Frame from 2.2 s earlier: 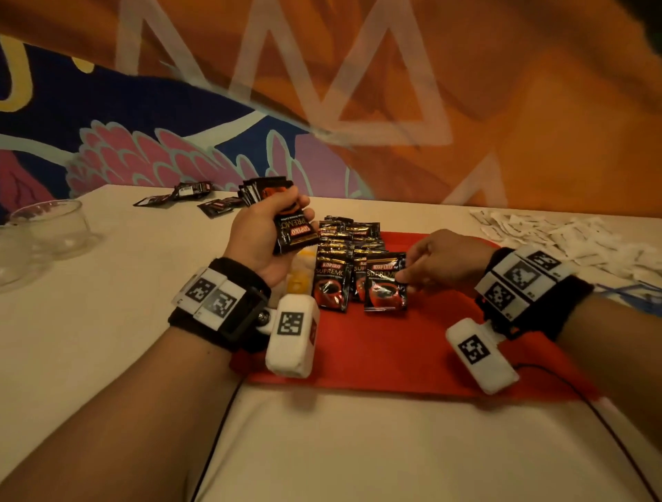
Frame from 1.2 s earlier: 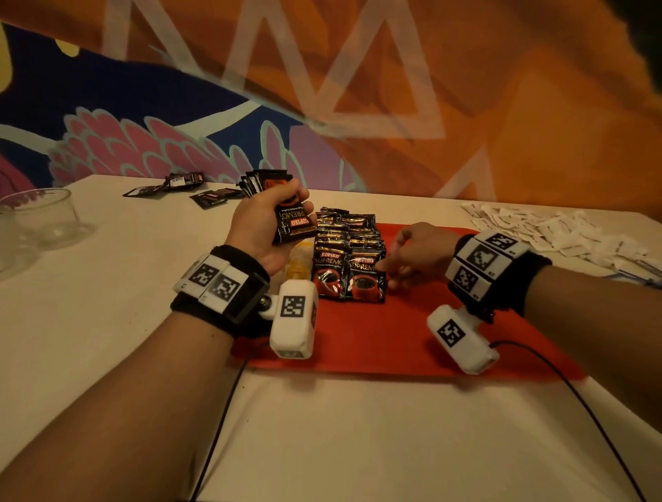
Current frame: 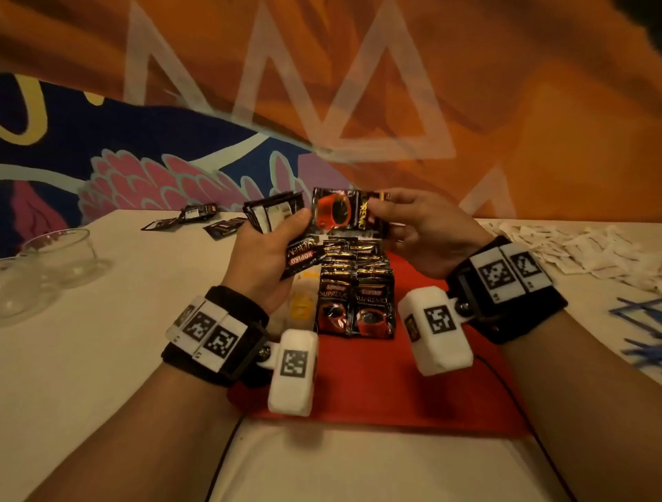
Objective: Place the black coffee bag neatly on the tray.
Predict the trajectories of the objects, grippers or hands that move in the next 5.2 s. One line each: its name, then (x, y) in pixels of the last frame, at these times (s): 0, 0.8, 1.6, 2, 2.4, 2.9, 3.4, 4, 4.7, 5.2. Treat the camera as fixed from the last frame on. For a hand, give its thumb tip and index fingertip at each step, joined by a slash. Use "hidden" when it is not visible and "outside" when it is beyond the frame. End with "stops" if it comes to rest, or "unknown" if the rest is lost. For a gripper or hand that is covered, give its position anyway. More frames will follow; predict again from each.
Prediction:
stack of black coffee sachets: (281, 223) (297, 219) (286, 224) (276, 222) (251, 228) (253, 232) (258, 232) (288, 233) (283, 224) (288, 219)
black coffee sachet: (346, 210) (355, 241) (332, 244) (326, 248) (337, 308) (335, 318) stops
black coffee sachet: hidden hidden hidden hidden hidden hidden hidden (320, 227) (329, 232) (337, 256)
left hand: (308, 213)/(313, 206) (341, 222)/(339, 210) (318, 215)/(328, 218) (304, 206)/(315, 211) (270, 205)/(272, 213) (271, 209)/(274, 214) (274, 214)/(280, 218) (312, 221)/(317, 215) (315, 221)/(314, 212) (322, 222)/(320, 215)
right hand: (366, 208)/(365, 202) (348, 225)/(356, 220) (336, 251)/(338, 246) (338, 255)/(345, 247) (349, 309)/(356, 304) (347, 317)/(359, 311) (350, 303)/(365, 296) (322, 239)/(328, 220) (330, 238)/(336, 226) (339, 215)/(335, 225)

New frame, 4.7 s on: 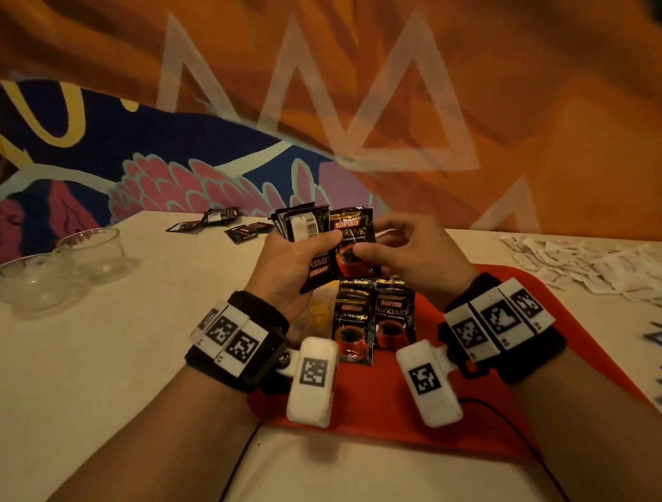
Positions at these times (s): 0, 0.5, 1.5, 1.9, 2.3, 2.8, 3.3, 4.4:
stack of black coffee sachets: (306, 232) (312, 227) (308, 238) (298, 243) (300, 245) (305, 250) (331, 249) (303, 234)
black coffee sachet: (353, 242) (361, 266) (357, 270) (407, 319) (396, 331) stops
left hand: (339, 231)/(337, 220) (346, 232)/(344, 225) (332, 227)/(332, 227) (317, 226)/(317, 224) (319, 228)/(315, 226) (327, 233)/(324, 234) (359, 234)/(359, 239) (339, 231)/(341, 220)
right hand: (353, 247)/(359, 236) (363, 225)/(359, 235) (370, 275)/(379, 275) (424, 323)/(433, 326) (408, 336)/(416, 333) (406, 318)/(421, 317) (360, 254)/(375, 249) (373, 240)/(357, 237)

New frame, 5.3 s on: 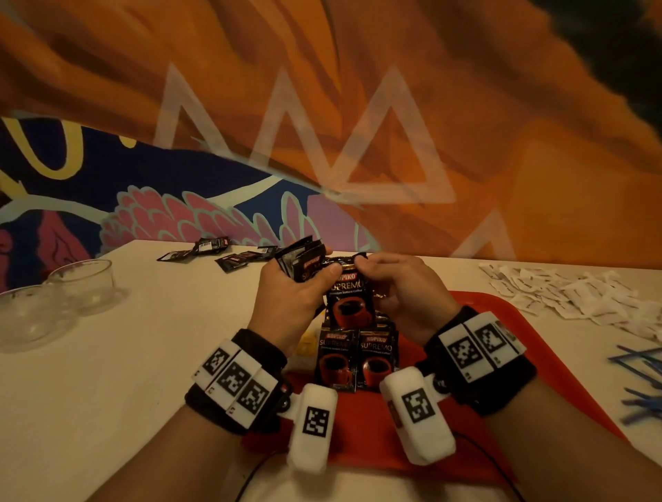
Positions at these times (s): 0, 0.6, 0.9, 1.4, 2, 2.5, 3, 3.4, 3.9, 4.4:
stack of black coffee sachets: (301, 258) (287, 259) (291, 265) (296, 270) (290, 266) (278, 269) (276, 272) (276, 273) (312, 276) (293, 269)
black coffee sachet: (350, 294) (333, 289) (334, 291) (340, 281) (332, 292) (337, 330) (333, 368) stops
black coffee sachet: hidden hidden hidden hidden hidden hidden hidden hidden (325, 311) (339, 273)
left hand: (334, 266)/(332, 253) (322, 260)/(318, 253) (318, 264)/(318, 258) (323, 261)/(328, 260) (320, 266)/(318, 257) (301, 250)/(303, 256) (293, 259)/(295, 263) (294, 260)/(295, 263) (328, 274)/(329, 271) (337, 257)/(327, 272)
right hand: (355, 259)/(346, 270) (334, 308)/(343, 302) (342, 310)/(347, 294) (349, 301)/(346, 283) (344, 306)/(344, 295) (350, 333)/(356, 324) (344, 365)/(354, 333) (341, 363)/(354, 333) (331, 305)/(348, 301) (347, 297)/(349, 288)

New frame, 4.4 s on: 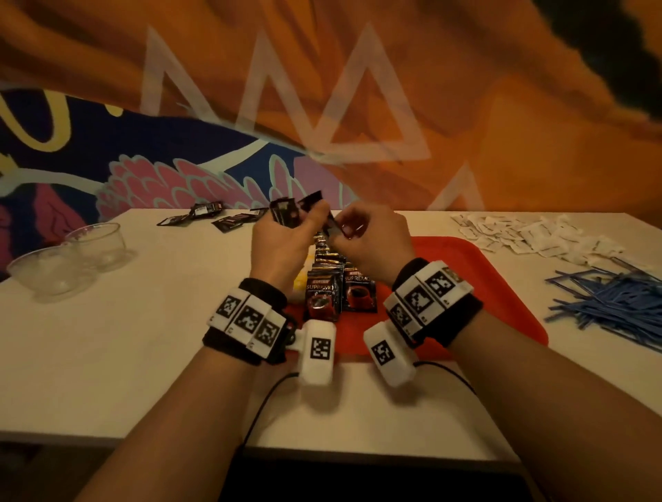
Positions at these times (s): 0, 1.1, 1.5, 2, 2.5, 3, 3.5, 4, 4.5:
stack of black coffee sachets: (286, 212) (293, 230) (291, 243) (302, 277) (306, 277) (302, 253) (287, 224) (280, 218) (287, 218)
black coffee sachet: (323, 213) (329, 249) (361, 284) (358, 295) (358, 297) stops
left hand: (321, 200)/(314, 214) (322, 233)/(324, 235) (305, 260)/(309, 258) (309, 291)/(309, 294) (308, 290)/(308, 294) (335, 254)/(319, 260) (331, 210)/(310, 239) (311, 220)/(312, 216) (320, 219)/(317, 222)
right hand: (331, 234)/(332, 227) (340, 257)/(342, 250) (375, 286)/(375, 284) (372, 300)/(377, 295) (377, 297)/(381, 285) (337, 262)/(349, 253) (332, 250)/(339, 243) (326, 243)/(337, 231) (317, 252)/(322, 253)

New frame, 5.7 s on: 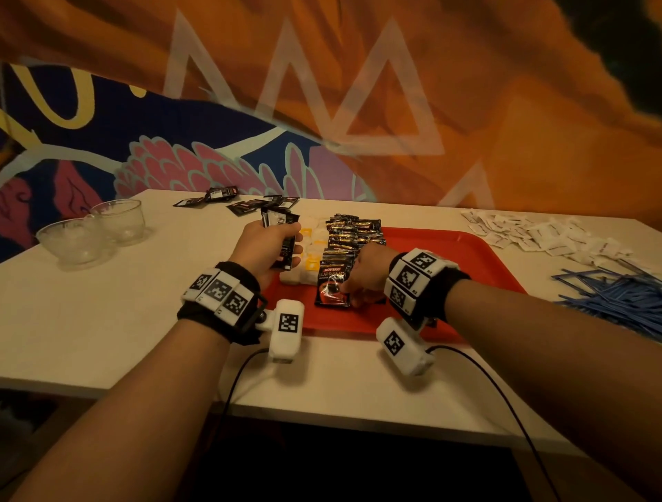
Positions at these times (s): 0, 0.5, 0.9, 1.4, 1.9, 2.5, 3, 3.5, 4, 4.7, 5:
stack of black coffee sachets: (280, 233) (281, 235) (283, 237) (299, 226) hidden hidden hidden hidden hidden hidden hidden
black coffee sachet: hidden hidden hidden (322, 236) (327, 237) (347, 238) (348, 226) (348, 231) (363, 256) (368, 285) (370, 284)
black coffee sachet: hidden hidden hidden hidden (284, 215) (306, 205) (297, 199) (301, 204) (316, 221) (332, 264) (335, 268)
left hand: (299, 226)/(301, 227) (299, 229)/(300, 232) (292, 230)/(303, 232) (327, 228)/(327, 228) (315, 216)/(317, 220) (338, 211)/(338, 203) (330, 208)/(327, 199) (336, 207)/(328, 204) (334, 231)/(331, 236) (330, 280)/(333, 276) (331, 283)/(335, 276)
right hand: (340, 286)/(348, 288) (342, 290)/(348, 296) (339, 287)/(350, 292) (326, 243)/(334, 230) (351, 239)/(335, 233) (346, 220)/(349, 219) (349, 217)/(352, 219) (345, 232)/(354, 234) (366, 262)/(369, 257) (374, 290)/(387, 281) (376, 288)/(387, 267)

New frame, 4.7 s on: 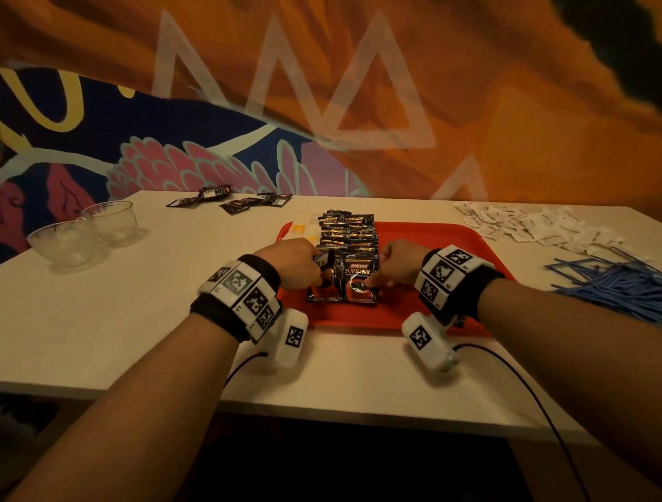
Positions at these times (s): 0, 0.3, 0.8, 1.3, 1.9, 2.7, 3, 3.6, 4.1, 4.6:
black coffee sachet: (323, 260) (326, 263) (326, 259) (313, 235) (325, 223) (336, 227) (334, 230) (332, 248) (323, 287) (325, 288)
left hand: (321, 276)/(324, 272) (323, 279)/(326, 272) (323, 279)/(329, 272) (328, 243)/(329, 238) (317, 202)/(331, 235) (323, 209)/(325, 213) (327, 198)/(331, 209) (321, 228)/(318, 232) (317, 268)/(310, 267) (318, 271)/(310, 267)
right hand: (365, 284)/(379, 276) (367, 282)/(379, 261) (369, 272)/(381, 254) (355, 244)/(368, 239) (341, 225)/(339, 220) (337, 232)/(335, 226) (336, 232)/(338, 227) (341, 248)/(346, 239) (356, 275)/(366, 276) (369, 277)/(378, 277)

